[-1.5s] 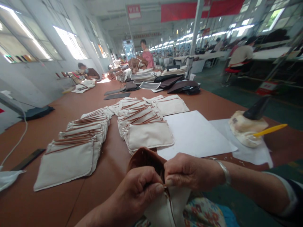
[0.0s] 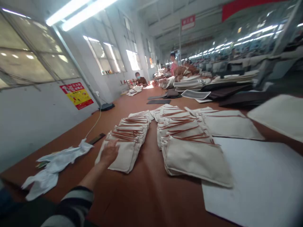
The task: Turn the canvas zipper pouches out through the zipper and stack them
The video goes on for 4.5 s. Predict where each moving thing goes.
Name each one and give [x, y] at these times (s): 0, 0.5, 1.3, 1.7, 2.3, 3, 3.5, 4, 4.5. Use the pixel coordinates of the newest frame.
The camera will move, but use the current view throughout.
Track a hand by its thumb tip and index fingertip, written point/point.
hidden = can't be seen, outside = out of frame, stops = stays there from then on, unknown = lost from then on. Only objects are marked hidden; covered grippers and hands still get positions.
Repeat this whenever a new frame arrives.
cream canvas zipper pouch: [294, 161] [299, 137] stops
cream canvas zipper pouch: [116, 156] [115, 156] outside outside outside outside outside outside outside
left hand: [123, 142]/[121, 137] [132, 145]/[131, 141] outside outside outside outside outside outside outside

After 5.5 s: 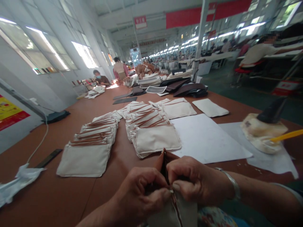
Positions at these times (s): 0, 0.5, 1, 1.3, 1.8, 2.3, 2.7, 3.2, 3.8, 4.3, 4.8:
cream canvas zipper pouch: [171, 199] [148, 204] [150, 205] [144, 203] [157, 193] [159, 193] [162, 192] [168, 192] stops
left hand: [168, 196]/[166, 195] [152, 192]/[143, 196] [134, 189]/[141, 188] [146, 202]/[141, 198] [165, 196]/[157, 189] [165, 198]/[166, 195] [166, 190]/[169, 193] [160, 181]/[161, 189] [160, 184]/[163, 188] [165, 185]/[161, 193] [164, 182]/[160, 192]
right hand: [178, 189]/[181, 194] [160, 162]/[151, 146] [158, 186]/[160, 178] [163, 188]/[163, 181] [167, 188]/[168, 186] [171, 188]/[168, 188] [169, 178]/[171, 182] [167, 183]/[169, 177] [173, 183]/[168, 187] [179, 178]/[175, 183] [169, 184]/[179, 188]

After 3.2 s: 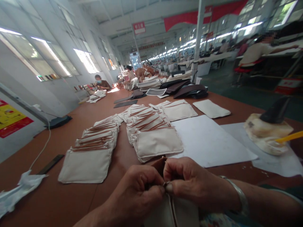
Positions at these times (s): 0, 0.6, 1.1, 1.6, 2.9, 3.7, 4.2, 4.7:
cream canvas zipper pouch: [169, 203] [169, 204] [170, 205] [170, 205] [169, 193] [195, 127] [213, 110] [213, 110]
left hand: [161, 190]/[163, 199] [161, 194]/[164, 198] [166, 195]/[163, 203] [165, 192]/[162, 202] [165, 179]/[160, 186] unknown
right hand: [169, 192]/[171, 186] [174, 193]/[169, 197] [181, 188]/[177, 193] [171, 193]/[181, 198] [192, 226]/[186, 196] [212, 120]/[206, 123] unknown

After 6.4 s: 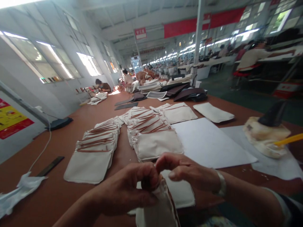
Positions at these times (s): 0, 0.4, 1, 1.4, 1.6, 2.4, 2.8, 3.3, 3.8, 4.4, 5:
cream canvas zipper pouch: [156, 205] [158, 200] [167, 208] [172, 207] [173, 207] [172, 212] [181, 209] [177, 209] [177, 211] [181, 213] [178, 215]
left hand: [156, 206]/[149, 192] [146, 195]/[151, 192] [164, 208]/[160, 203] [164, 196]/[162, 201] [166, 194]/[162, 200] [172, 203]/[165, 204] [170, 203]/[162, 211] [170, 220]/[158, 203] [156, 199]/[163, 204] [156, 213]/[168, 216] [169, 200]/[158, 215]
right hand: [172, 178]/[160, 170] [172, 190]/[171, 188] [167, 193]/[168, 198] [166, 197]/[170, 192] [170, 193]/[171, 193] [181, 203]/[181, 205] [175, 198]/[184, 208] [173, 203]/[182, 209] [172, 197]/[173, 207] [175, 204]/[176, 209] [178, 209]/[186, 212]

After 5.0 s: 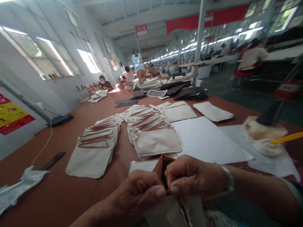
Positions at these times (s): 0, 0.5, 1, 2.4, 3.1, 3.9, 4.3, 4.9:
cream canvas zipper pouch: [173, 202] [151, 215] outside [169, 197] [174, 189] stops
left hand: [164, 187]/[155, 203] [160, 216]/[138, 211] unknown
right hand: [172, 195]/[180, 199] [164, 202]/[149, 170] outside/[138, 202] [175, 186]/[170, 183] [176, 182]/[177, 179] [177, 180]/[177, 179] [179, 179]/[176, 180] [183, 186]/[183, 191]

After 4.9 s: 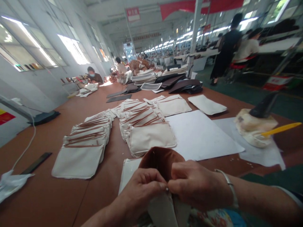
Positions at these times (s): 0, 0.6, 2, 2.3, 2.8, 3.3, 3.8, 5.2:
cream canvas zipper pouch: [167, 194] [172, 197] [190, 92] [206, 103] stops
cream canvas zipper pouch: [146, 183] [146, 183] [146, 183] [146, 183] [157, 181] [146, 209] [146, 211] [156, 199]
left hand: [167, 186]/[164, 191] [172, 195]/[164, 201] [115, 126]/[111, 117] [153, 152]/[151, 153] [168, 163]/[165, 163] [136, 224]/[136, 212] [147, 214]/[142, 207] [146, 193]/[146, 204]
right hand: [176, 191]/[176, 196] [173, 190]/[181, 197] [209, 84]/[204, 88] [201, 114]/[200, 112] [188, 148]/[184, 142] [149, 199]/[145, 199] [153, 200]/[149, 200] [151, 199]/[154, 191]

